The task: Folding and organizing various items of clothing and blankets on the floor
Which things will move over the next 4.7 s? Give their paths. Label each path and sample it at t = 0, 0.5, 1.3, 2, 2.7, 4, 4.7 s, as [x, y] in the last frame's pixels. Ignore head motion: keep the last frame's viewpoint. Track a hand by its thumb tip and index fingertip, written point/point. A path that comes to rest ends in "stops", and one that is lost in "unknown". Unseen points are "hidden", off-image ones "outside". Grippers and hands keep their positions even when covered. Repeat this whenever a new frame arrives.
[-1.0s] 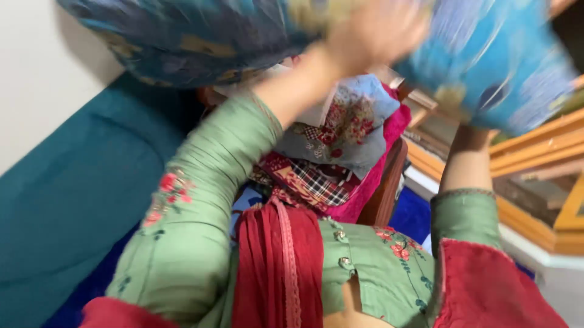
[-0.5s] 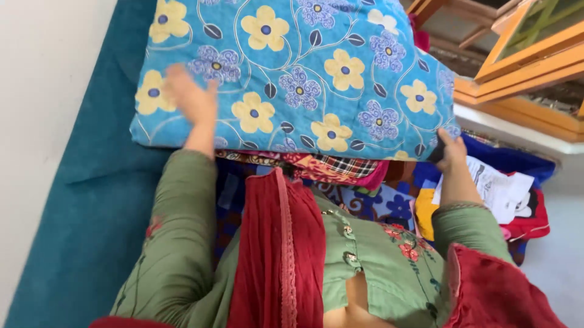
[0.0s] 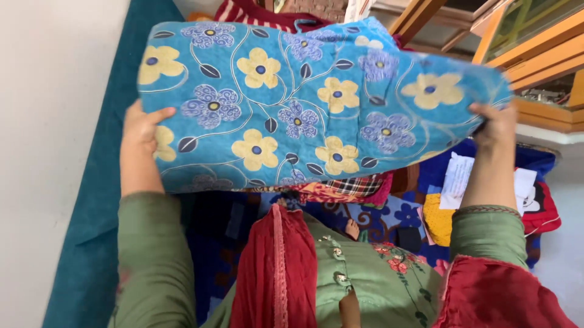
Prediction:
blue floral folded blanket: [306, 108] [285, 84] [279, 86] [304, 62] [310, 82] [291, 107] [391, 214]
left hand: [178, 114]/[172, 99] [168, 128]/[141, 123] [167, 135]/[155, 141] [104, 8]/outside [157, 84]/[150, 82] [146, 130]/[125, 133] [425, 253]/[415, 246]
right hand: [472, 108]/[484, 82] [424, 66]/[453, 39] [407, 94]/[408, 104] [495, 95]/[547, 81] [460, 122]/[484, 109] [408, 180]/[420, 179] [459, 232]/[455, 220]

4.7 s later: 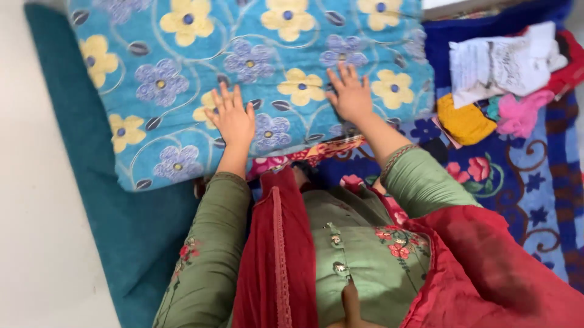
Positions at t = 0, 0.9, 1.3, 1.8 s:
left hand: [251, 106]/[237, 85] [498, 154]/[517, 127] [583, 191]/outside outside
right hand: [328, 94]/[331, 67] [515, 172]/[532, 158] outside outside

